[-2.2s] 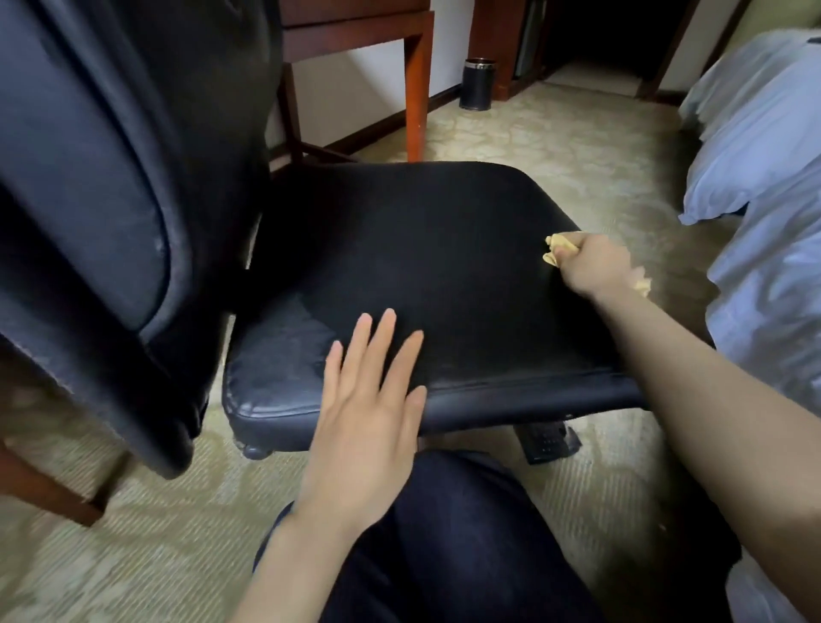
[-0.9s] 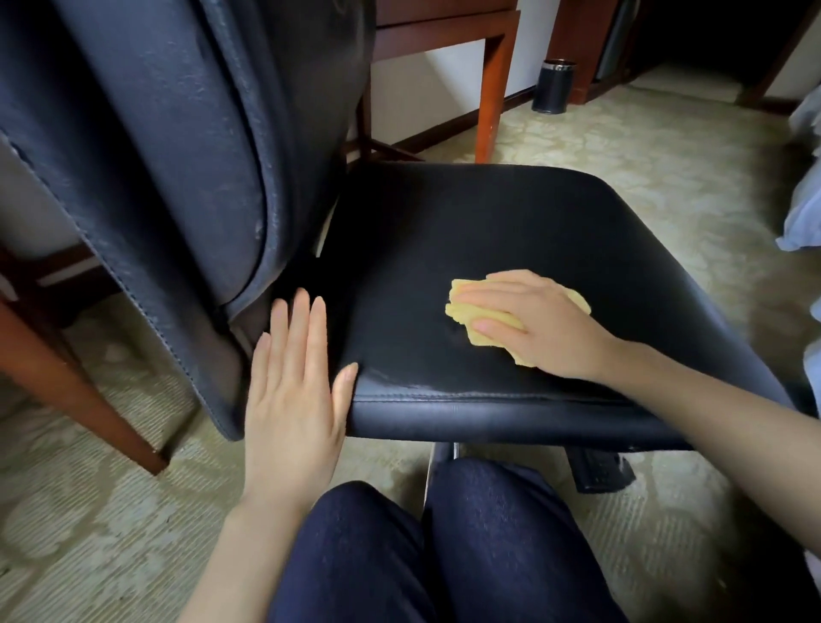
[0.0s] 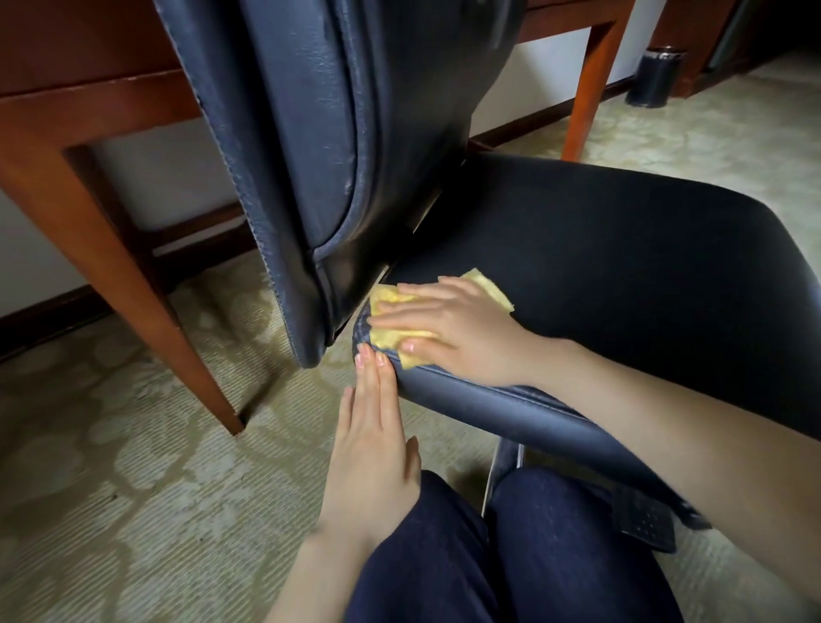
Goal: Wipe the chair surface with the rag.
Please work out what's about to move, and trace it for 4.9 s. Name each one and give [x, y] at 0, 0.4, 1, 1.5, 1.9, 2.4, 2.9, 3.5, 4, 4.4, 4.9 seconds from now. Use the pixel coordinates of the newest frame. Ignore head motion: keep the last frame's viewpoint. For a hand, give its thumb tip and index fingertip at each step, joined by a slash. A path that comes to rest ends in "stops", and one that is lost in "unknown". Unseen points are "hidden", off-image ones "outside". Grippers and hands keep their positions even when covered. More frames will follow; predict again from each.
yellow rag: [417, 319] [524, 350] [431, 273] [456, 360] [748, 482] [724, 387] [591, 407] outside [775, 378] outside outside
left hand: [411, 437]/[380, 356] [389, 435]/[374, 355] [373, 436]/[365, 367] [372, 408]/[371, 359] [502, 402]/[478, 337] [506, 404]/[476, 343] [502, 401]/[473, 340] [624, 466]/[610, 391] [607, 468]/[600, 393] [615, 464]/[601, 389] [566, 443]/[546, 373]
right hand: [399, 342]/[371, 317] [499, 367]/[469, 332] [395, 279]/[387, 273] [445, 405]/[409, 355] [698, 486]/[675, 432] [675, 366]/[663, 332] [564, 420]/[531, 381] [783, 518]/[770, 466] [753, 380]/[734, 342] outside [794, 515]/[795, 452]

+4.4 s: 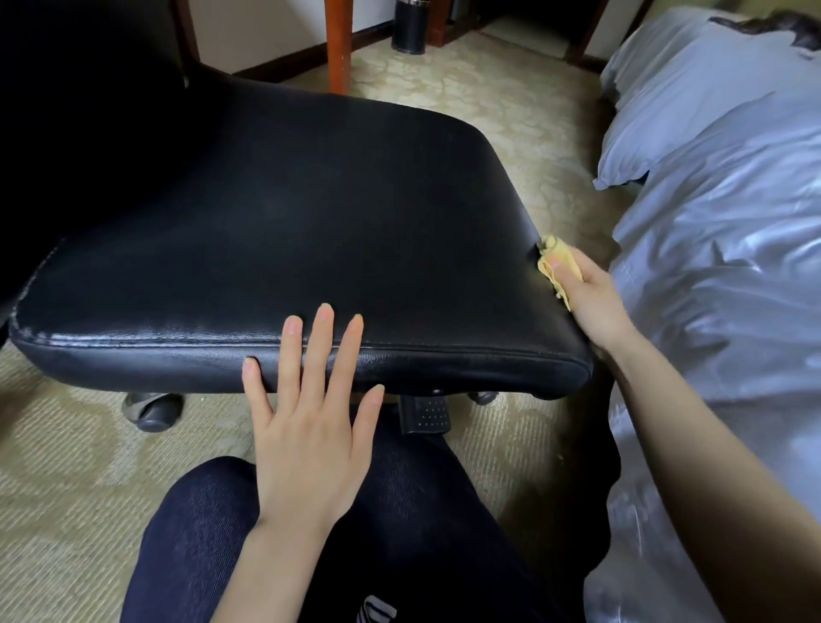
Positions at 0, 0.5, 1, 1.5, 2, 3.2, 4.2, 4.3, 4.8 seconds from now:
yellow rag: [557, 263] [507, 363] [453, 228] [510, 348] [354, 337] [223, 311] [261, 341] [289, 342] [373, 236]
black leather swivel chair: [199, 193] [201, 193] [219, 185] [211, 187] stops
left hand: [371, 379]/[346, 313] [323, 376]/[292, 312] [297, 374]/[269, 313] [291, 375]/[262, 315] [290, 372]/[262, 315] [63, 351]/outside [104, 336]/[34, 269] [140, 320]/[70, 252] [238, 241]/[188, 195]
right hand: [545, 257]/[535, 241] [491, 370]/[487, 321] [443, 226]/[429, 204] [509, 350]/[506, 301] [314, 367]/[288, 317] [196, 334]/[146, 298] [255, 401]/[220, 408] [296, 414]/[239, 404] [349, 250]/[319, 232]

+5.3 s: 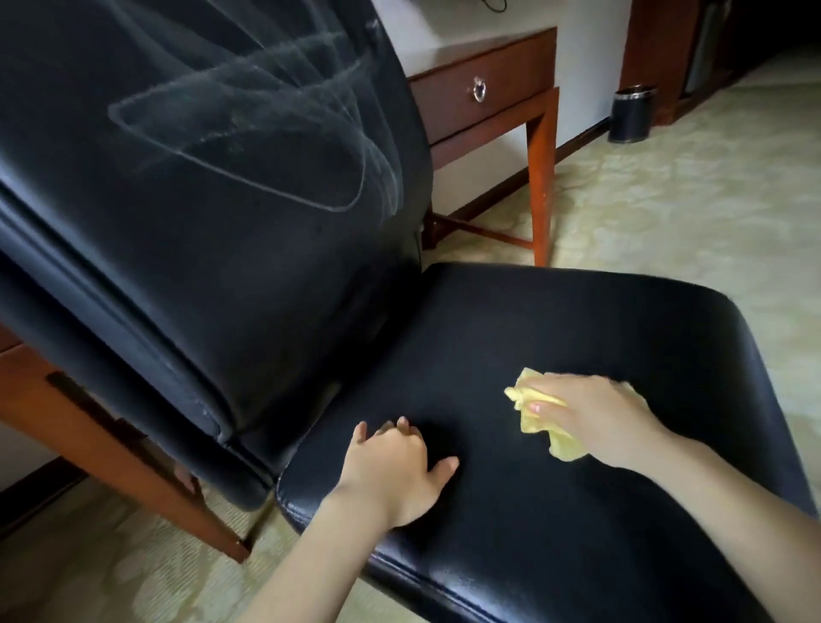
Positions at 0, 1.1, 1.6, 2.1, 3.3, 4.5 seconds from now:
yellow rag: [552, 411] hidden outside outside outside outside
black leather swivel chair: [404, 372] [404, 372] [369, 319] [368, 307] [345, 272] [306, 211]

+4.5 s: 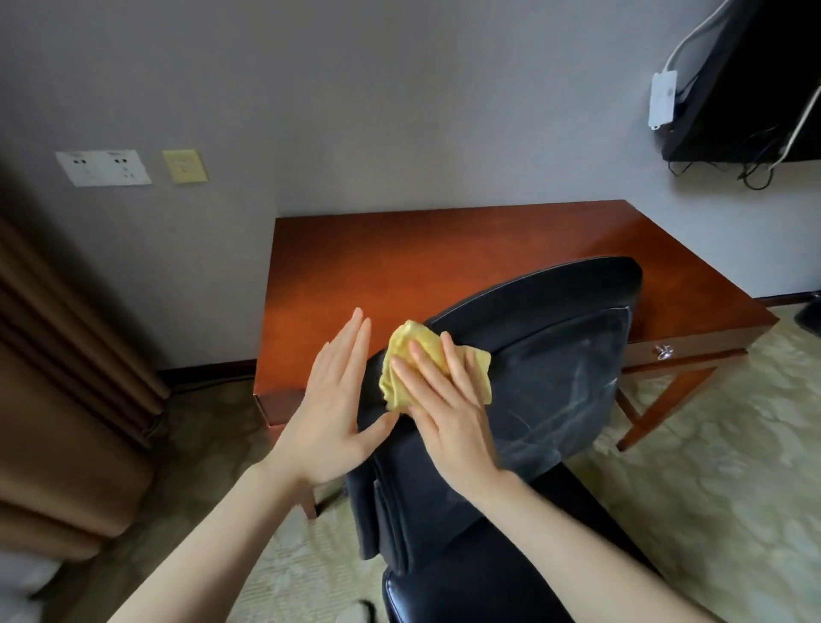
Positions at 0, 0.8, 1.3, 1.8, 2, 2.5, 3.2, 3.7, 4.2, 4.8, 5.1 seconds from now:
yellow rag: [430, 367] [527, 279] [404, 407] [475, 317] [440, 316] [373, 444] [607, 540] outside outside [693, 327] [665, 257]
left hand: [399, 409]/[370, 316] [363, 441]/[366, 342] [341, 443]/[363, 342] [296, 473]/[326, 374] [289, 476]/[307, 381] [283, 530]/[299, 427] [498, 493]/[524, 418] [699, 542]/[691, 463] [742, 573]/[700, 490] [576, 439]/[537, 389] [636, 429]/[593, 392]
right hand: [412, 392]/[398, 349] [522, 287]/[532, 255] [399, 424]/[367, 399] [476, 320]/[479, 284] [427, 318]/[417, 280] [371, 461]/[338, 466] [631, 503]/[613, 477] outside outside [689, 288]/[683, 295] [665, 259]/[656, 226]

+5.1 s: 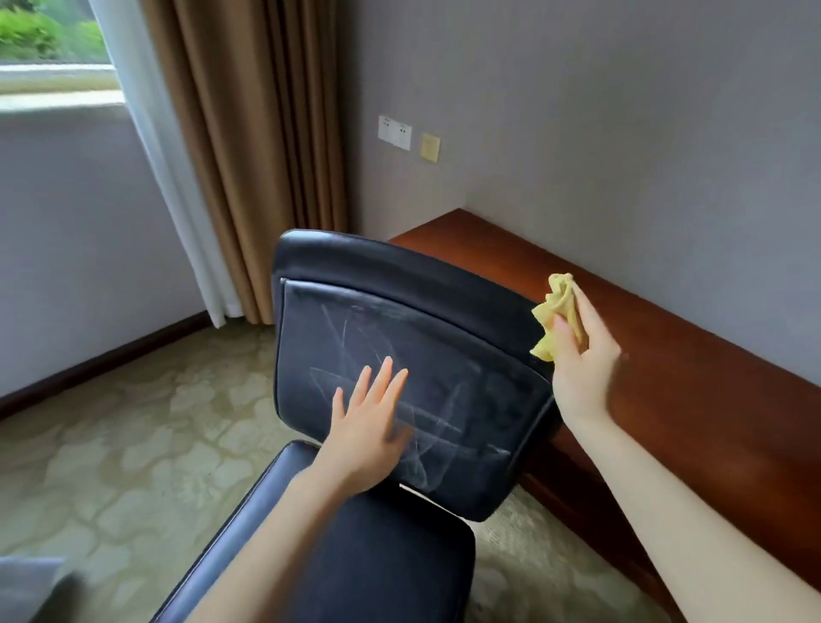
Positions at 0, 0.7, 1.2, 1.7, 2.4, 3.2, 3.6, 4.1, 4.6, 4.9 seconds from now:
yellow rag: [558, 319] [538, 356] [497, 309] [340, 262] [522, 347] [429, 337] [522, 381] [480, 272] [530, 363] [518, 374]
left hand: [405, 418]/[401, 361] [402, 432]/[389, 369] [394, 341]/[386, 296] [316, 344]/[294, 304] [400, 349]/[392, 295] [339, 359]/[350, 313] [412, 366]/[409, 313] stops
right hand: [554, 318]/[567, 283] [545, 380]/[509, 371] [511, 323]/[484, 308] [322, 274]/[310, 283] [517, 354]/[493, 361] [422, 353]/[401, 346] [509, 390]/[488, 390] [487, 276]/[465, 266] [527, 366]/[508, 352] [513, 389]/[513, 365]

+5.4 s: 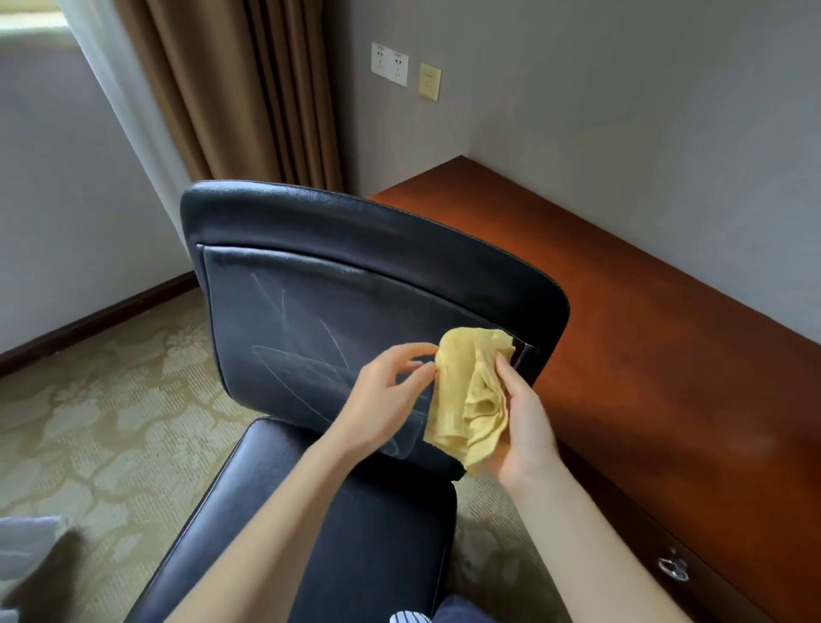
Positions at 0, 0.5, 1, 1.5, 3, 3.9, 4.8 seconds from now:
yellow rag: [468, 392] [448, 236] [251, 209] [268, 290] [328, 352] [243, 294] [400, 314]
left hand: [431, 363]/[441, 343] [344, 352]/[360, 336] [258, 366]/[269, 353] [224, 353]/[191, 318] [241, 377]/[215, 326] [242, 412]/[205, 368] [318, 376]/[309, 315]
right hand: [491, 357]/[457, 353] [469, 182]/[436, 182] [229, 225]/[221, 219] [264, 318]/[238, 317] [347, 380]/[325, 384] [231, 315]/[210, 314] [391, 337]/[383, 341]

